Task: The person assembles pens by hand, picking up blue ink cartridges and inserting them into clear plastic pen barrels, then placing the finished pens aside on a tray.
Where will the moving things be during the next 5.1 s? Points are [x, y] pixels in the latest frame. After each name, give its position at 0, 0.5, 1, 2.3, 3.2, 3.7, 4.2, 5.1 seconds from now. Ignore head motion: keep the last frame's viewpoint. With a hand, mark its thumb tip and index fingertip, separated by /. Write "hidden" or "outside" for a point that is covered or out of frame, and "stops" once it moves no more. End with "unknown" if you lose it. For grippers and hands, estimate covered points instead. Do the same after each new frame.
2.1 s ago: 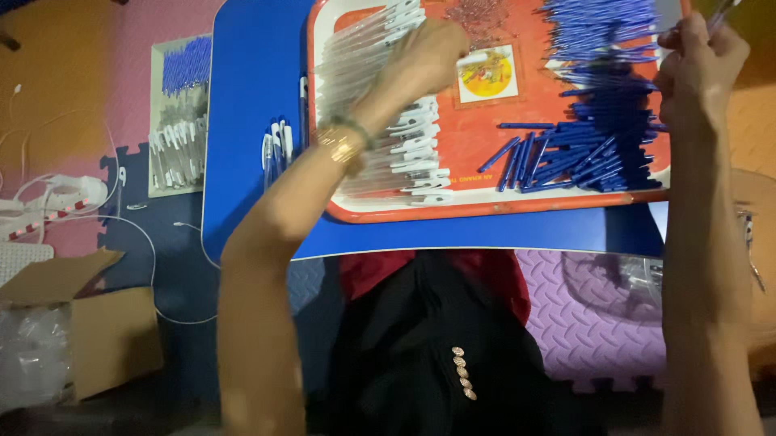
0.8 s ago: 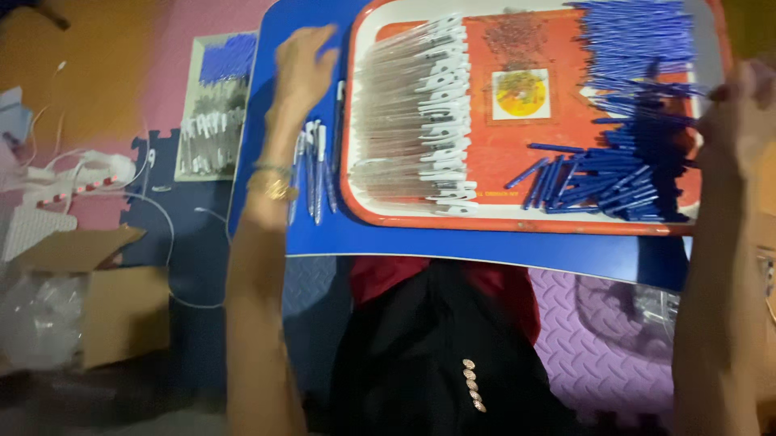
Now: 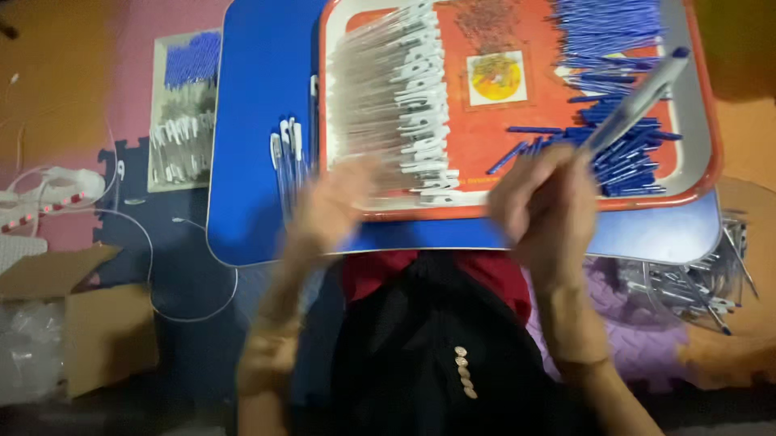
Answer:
assembled clear pen with white clip and blue button: [628, 111] [384, 216] [544, 198] [538, 204] [535, 208] [534, 203] [505, 280] [529, 120]
clear pen with white clip: [280, 176] [280, 176] [280, 176] [427, 223] [435, 226] [434, 227] [439, 225] [450, 277]
dark blue pen plunger: hidden hidden hidden [438, 158] [441, 169] [439, 172] [446, 165] [490, 187]
left hand: [312, 176]/[302, 145] [434, 263]/[450, 254] [293, 189]/[278, 172] [423, 216]/[439, 200] [440, 230]/[450, 208] [448, 235]/[449, 202] [451, 229]/[451, 201] [457, 281]/[471, 216]
right hand: [597, 148]/[526, 199] [376, 247]/[366, 284] [531, 222]/[506, 247] [472, 209]/[487, 201] [467, 206]/[481, 203] [461, 207]/[477, 204] [446, 227]/[456, 233] [513, 147]/[505, 160]

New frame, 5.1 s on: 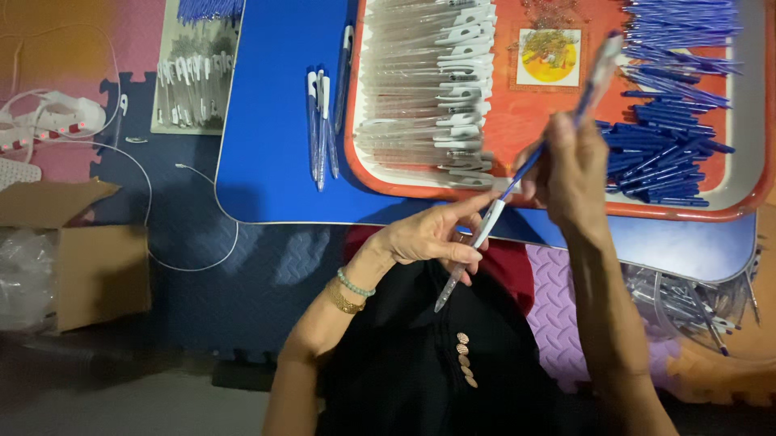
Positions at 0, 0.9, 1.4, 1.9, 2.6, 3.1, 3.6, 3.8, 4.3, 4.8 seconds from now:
assembled clear pen with white clip and blue button: [590, 92] [575, 116] outside outside outside outside [612, 139] [568, 160] [549, 224] [554, 243]
clear pen with white clip: [470, 254] [454, 242] [412, 107] [426, 94] hidden hidden hidden hidden hidden hidden
thin blue ink cartridge: [500, 203] [510, 183] [650, 71] [695, 62] [695, 64] [686, 83] [528, 162] [529, 172] [546, 218] [552, 239]
left hand: [477, 259]/[501, 192] [465, 249]/[497, 185] [412, 106]/[437, 89] [424, 87]/[455, 90] outside/[504, 27] [437, 92]/[456, 79] [439, 69]/[498, 28] [405, 63]/[471, 20] [420, 73]/[486, 26] [443, 73]/[510, 24]
right hand: [566, 121]/[551, 136] [537, 147]/[537, 166] [725, 44]/[693, 75] [760, 48]/[749, 67] [763, 55]/[740, 66] outside/[752, 69] [538, 151]/[512, 160] [509, 167]/[502, 167] [517, 199]/[500, 205] [500, 210]/[514, 215]

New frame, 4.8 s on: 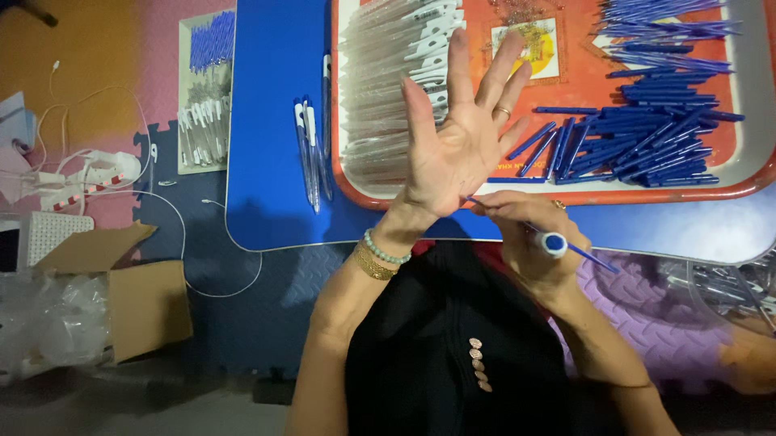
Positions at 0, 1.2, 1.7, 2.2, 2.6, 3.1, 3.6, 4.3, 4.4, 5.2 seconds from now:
assembled clear pen with white clip and blue button: [544, 239] [742, 17] [714, 116] [561, 152] [531, 170] [531, 178] [514, 228] [554, 96] [575, 57] [641, 32]
clear pen with white clip: [303, 151] [303, 151] [283, 163] [340, 203] [385, 203] [393, 204] [410, 201] [439, 241] [442, 252] [454, 259]
thin blue ink cartridge: [542, 235] [658, 54] hidden hidden hidden hidden hidden hidden hidden hidden
dark blue pen plunger: hidden hidden hidden [381, 119] [426, 129] [433, 132] [441, 125] [484, 169] [494, 166] [536, 137]
left hand: [402, 88]/[464, 29] [313, 147]/[293, 124] [305, 143]/[302, 136] [384, 188]/[391, 157] [426, 197]/[432, 167] [438, 204]/[441, 168] [443, 196]/[448, 167] [464, 241]/[478, 175] [467, 251]/[486, 173] [469, 256]/[497, 188]
right hand: [486, 211]/[500, 215] [702, 30]/[674, 61] [739, 53]/[707, 70] [468, 181]/[485, 158] [442, 177]/[456, 169] [437, 180]/[454, 174] [457, 194]/[462, 188] [482, 146]/[471, 158] [511, 118]/[497, 140] [570, 87]/[553, 100]

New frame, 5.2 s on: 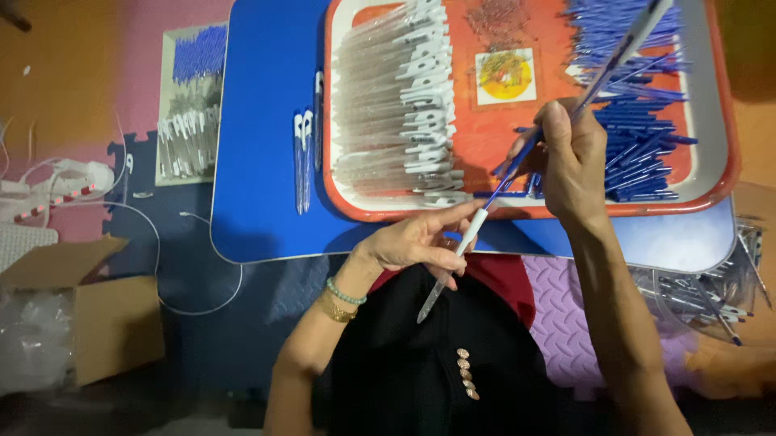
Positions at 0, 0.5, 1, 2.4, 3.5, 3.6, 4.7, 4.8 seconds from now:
assembled clear pen with white clip and blue button: [616, 61] [719, 27] [644, 78] outside [718, 125] [713, 130] [671, 164] [651, 168]
clear pen with white clip: [452, 265] [448, 269] [462, 258] [455, 33] [383, 55] [376, 75] hidden hidden
thin blue ink cartridge: [492, 200] [493, 197] [514, 188] [647, 91] hidden hidden hidden hidden
left hand: [461, 265]/[486, 200] [458, 271]/[488, 207] [475, 259]/[505, 193] [454, 27]/[465, 37] [400, 71]/[401, 70] [395, 84]/[401, 68] [315, 143]/[299, 129] [314, 146]/[301, 132]
right hand: [555, 107]/[538, 118] [679, 53]/[662, 60] [642, 110]/[633, 115] [756, 48]/[719, 54] [769, 94]/[708, 107] [747, 110]/[691, 123] [614, 148]/[594, 166] [593, 149]/[614, 149]

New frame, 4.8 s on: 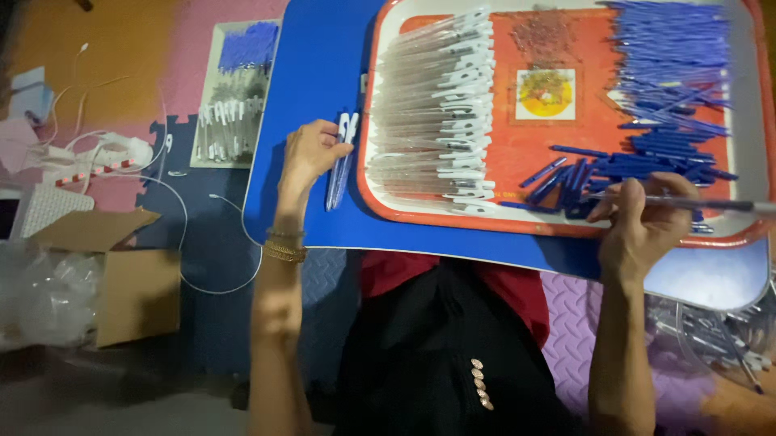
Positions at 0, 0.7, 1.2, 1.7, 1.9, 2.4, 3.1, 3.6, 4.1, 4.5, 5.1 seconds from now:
assembled clear pen with white clip and blue button: [691, 202] [643, 200] [572, 181] [572, 187] [574, 191] [549, 259] [557, 122] [678, 84] [632, 124] [621, 119] outside
clear pen with white clip: [336, 160] [337, 156] [440, 198] [444, 200] [447, 202] [453, 205] [479, 253] [481, 275] [478, 270] [480, 267] [470, 258]
thin blue ink cartridge: hidden hidden hidden hidden hidden hidden hidden [523, 212] [520, 203] [534, 198] [675, 119]
dark blue pen plunger: hidden hidden [466, 132] [469, 138] [476, 140] [481, 136] [505, 189] [573, 158] hidden hidden hidden
left hand: [350, 146]/[338, 130] [365, 141]/[376, 113] [454, 200]/[469, 170] [468, 208]/[479, 174] [475, 210]/[481, 175] [473, 206]/[483, 182] [479, 261]/[500, 197] [485, 278]/[516, 218] [482, 272]/[512, 211] [479, 272]/[507, 213] [487, 261]/[511, 224]
right hand: [633, 177]/[654, 179] [571, 177]/[580, 181] [503, 173]/[509, 171] [494, 181]/[505, 180] [495, 184]/[504, 184] [489, 197]/[487, 200] [513, 164]/[502, 181] [621, 114]/[604, 114] [611, 164]/[603, 149] [582, 162]/[564, 172] [731, 97]/[718, 117]

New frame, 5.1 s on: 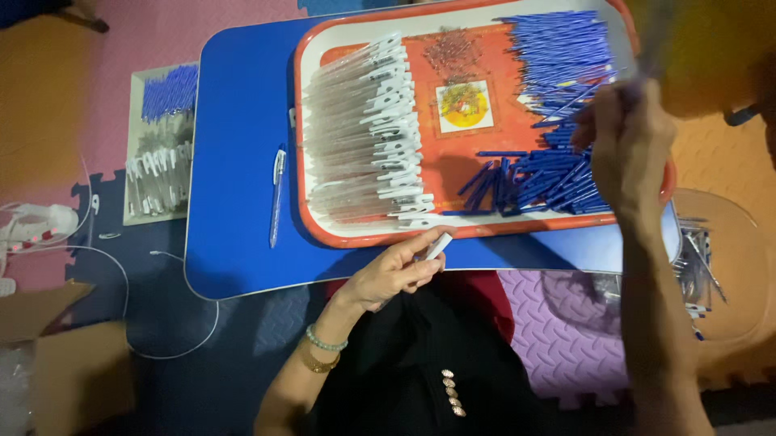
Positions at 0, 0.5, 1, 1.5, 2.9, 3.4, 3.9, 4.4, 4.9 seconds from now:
assembled clear pen with white clip and blue button: [649, 55] [681, 45] [640, 52] [634, 59] [602, 22] [628, 41] [555, 104] [464, 183] [467, 192]
clear pen with white clip: [415, 269] [418, 275] [441, 144] [424, 53] hidden hidden hidden hidden hidden
clear pen with white clip: [276, 196] [276, 196] [276, 196] [276, 196] [276, 196] [274, 187] [267, 200] [355, 220] [362, 222]
thin blue ink cartridge: [570, 111] [587, 93] [569, 99] [556, 111] hidden hidden hidden hidden hidden
left hand: [439, 265]/[455, 226] [442, 266]/[458, 233] [464, 149]/[479, 107] [432, 72]/[439, 93] [272, 156]/[260, 128] [273, 185]/[268, 178] [278, 195]/[277, 165] [377, 218]/[378, 193] [389, 222]/[388, 191]
right hand: [608, 88]/[602, 105] [654, 60]/[623, 77] [609, 61]/[597, 78] [607, 64]/[600, 73] [563, 57]/[555, 70] [593, 79]/[595, 52] [626, 94]/[591, 112] [398, 197]/[408, 192] [395, 201]/[407, 195]

